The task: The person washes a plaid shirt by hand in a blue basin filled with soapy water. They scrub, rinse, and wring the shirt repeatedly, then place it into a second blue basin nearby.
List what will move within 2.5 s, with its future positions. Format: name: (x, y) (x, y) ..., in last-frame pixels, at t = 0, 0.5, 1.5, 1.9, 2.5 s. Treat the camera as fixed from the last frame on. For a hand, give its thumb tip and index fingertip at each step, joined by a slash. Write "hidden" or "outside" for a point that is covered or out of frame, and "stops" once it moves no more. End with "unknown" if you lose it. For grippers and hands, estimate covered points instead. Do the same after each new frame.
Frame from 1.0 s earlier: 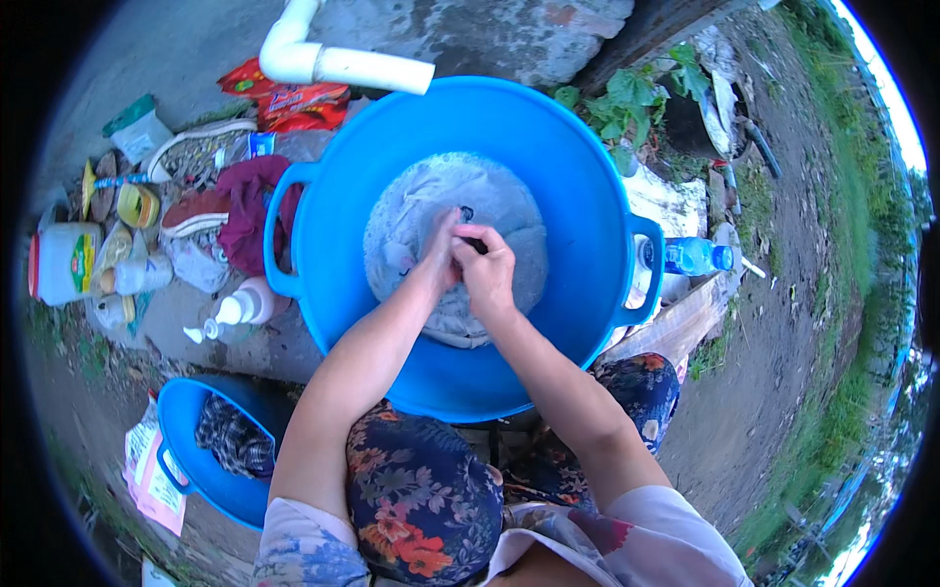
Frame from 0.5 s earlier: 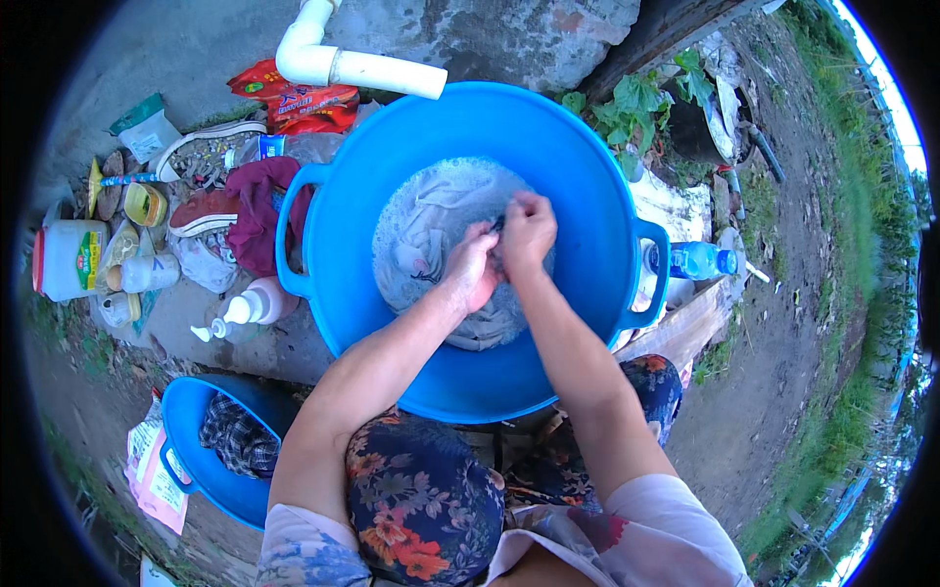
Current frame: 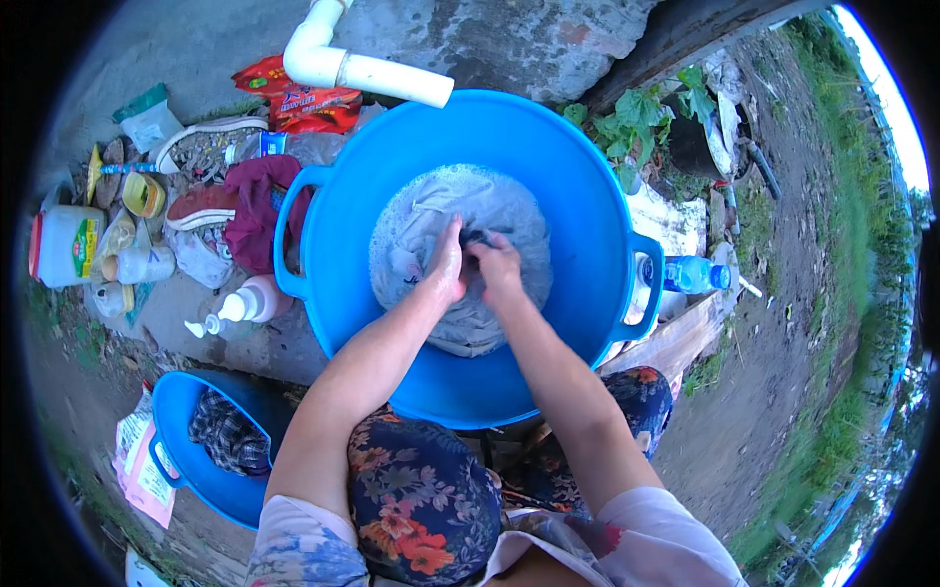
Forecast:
small dark wet cloth: (470, 247) (498, 240) (474, 234) (532, 269) (515, 237)
left hand: (461, 217)/(482, 237) (481, 223)/(503, 233) (483, 193)/(489, 184) (537, 234)/(538, 225) (479, 183)/(510, 199)
right hand: (480, 241)/(483, 233) (478, 229)/(489, 219) (484, 233)/(490, 208) (561, 202)/(509, 211) (552, 225)/(532, 210)

